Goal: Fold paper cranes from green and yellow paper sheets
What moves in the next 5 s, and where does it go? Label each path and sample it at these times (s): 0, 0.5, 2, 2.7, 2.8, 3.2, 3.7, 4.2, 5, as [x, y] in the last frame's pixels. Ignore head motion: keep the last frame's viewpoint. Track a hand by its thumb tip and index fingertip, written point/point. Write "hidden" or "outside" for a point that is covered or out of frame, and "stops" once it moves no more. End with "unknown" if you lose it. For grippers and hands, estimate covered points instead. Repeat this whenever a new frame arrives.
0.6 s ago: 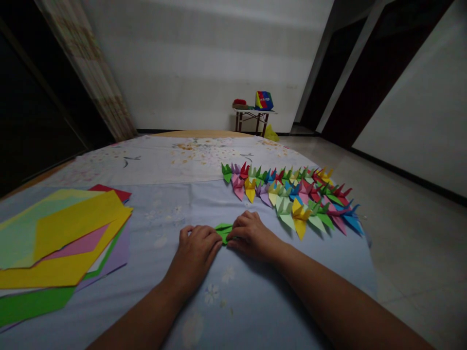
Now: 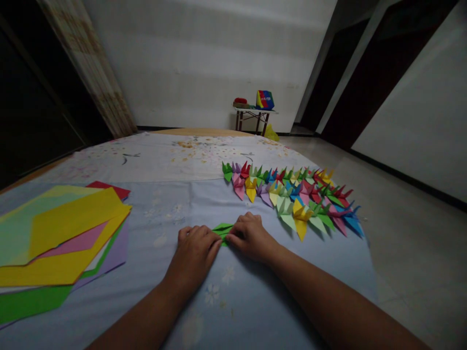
left hand: [220, 243]/[221, 244] [215, 247]/[227, 242] [218, 250]/[226, 245] [212, 253]/[220, 250] [211, 254]/[219, 251] [212, 248]/[215, 252] [216, 243]/[224, 232] [217, 243]/[225, 234] [218, 241]/[221, 225]
right hand: [227, 238]/[232, 240] [227, 236]/[233, 239] [226, 236]/[233, 236] [234, 234]/[238, 233] [234, 234]/[238, 233] [235, 235]/[239, 233] [234, 235]/[238, 233] [230, 233]/[231, 222] [230, 237]/[229, 224]

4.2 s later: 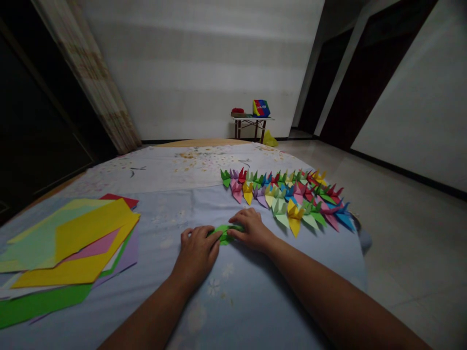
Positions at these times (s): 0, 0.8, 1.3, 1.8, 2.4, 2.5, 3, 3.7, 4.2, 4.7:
folded green origami paper: [223, 233] [224, 232] [225, 221] [217, 220] [221, 233] stops
left hand: [217, 243]/[224, 234] [218, 241]/[221, 226] [226, 229]/[225, 217] [220, 226]/[220, 219] [220, 249]/[223, 244] [220, 250]/[223, 245] [222, 246]/[225, 246] [222, 245]/[223, 246] [222, 240]/[222, 243] [222, 239]/[221, 246]
right hand: [229, 233]/[230, 223] [229, 237]/[228, 225] [235, 228]/[230, 206] [234, 224]/[222, 217] [231, 242]/[220, 238] [231, 242]/[221, 237] [230, 245]/[225, 241] [229, 242]/[229, 240] [228, 238]/[231, 238] [228, 238]/[231, 239]

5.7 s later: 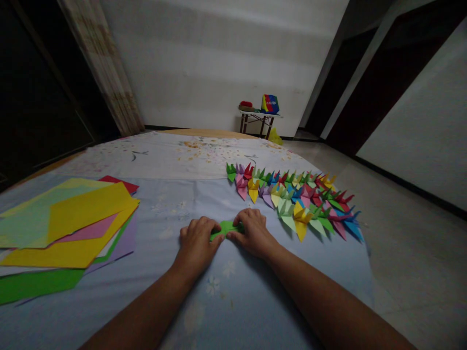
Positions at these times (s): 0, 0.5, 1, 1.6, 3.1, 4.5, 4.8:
left hand: [221, 236]/[220, 232] [221, 238]/[220, 234] [219, 236]/[219, 236] [213, 238]/[219, 231] [222, 236]/[230, 224] [221, 240]/[226, 239] [221, 238]/[223, 239]
right hand: [229, 236]/[235, 225] [230, 233]/[234, 229] [230, 233]/[234, 229] [231, 233]/[233, 229] [236, 238]/[230, 230] [233, 239]/[229, 235] [230, 237]/[231, 235]

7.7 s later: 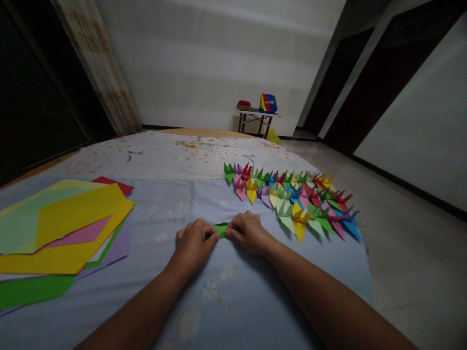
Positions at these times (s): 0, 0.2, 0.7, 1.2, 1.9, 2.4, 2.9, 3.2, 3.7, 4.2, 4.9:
left hand: [218, 234]/[217, 239] [217, 234]/[216, 239] [219, 235]/[218, 238] [218, 234]/[216, 238] [217, 233]/[216, 239] [217, 235]/[215, 232] [213, 236]/[214, 230] [210, 238]/[215, 228] [212, 240]/[223, 229] stops
right hand: [227, 232]/[230, 235] [227, 232]/[230, 236] [226, 235]/[226, 234] [226, 233]/[228, 233] [226, 233]/[228, 235] [225, 234]/[229, 232] [234, 233]/[237, 231] [239, 232]/[239, 229] [236, 232]/[228, 224] [236, 233]/[227, 226] [235, 227]/[232, 212]

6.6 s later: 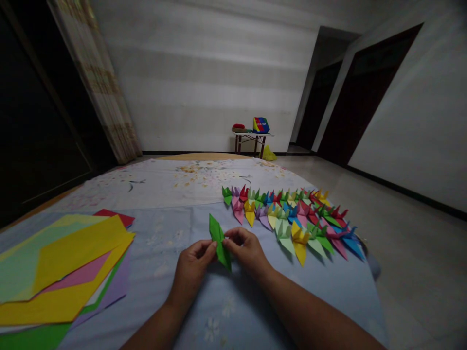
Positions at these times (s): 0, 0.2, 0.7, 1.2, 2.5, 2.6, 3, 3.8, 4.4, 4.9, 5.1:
folded green origami paper: [220, 242] [220, 240] [221, 240] [220, 239] [219, 235] [218, 235] [218, 238] [221, 236] [220, 232] [222, 238] [223, 238]
left hand: [219, 244]/[220, 246] [221, 243]/[221, 243] [221, 244]/[222, 244] [222, 246]/[223, 242] [218, 244]/[221, 243] [218, 245]/[221, 243] [217, 244]/[219, 246] [222, 249]/[224, 242] [220, 250]/[224, 241] [224, 250]/[225, 241] [226, 252]/[227, 242]

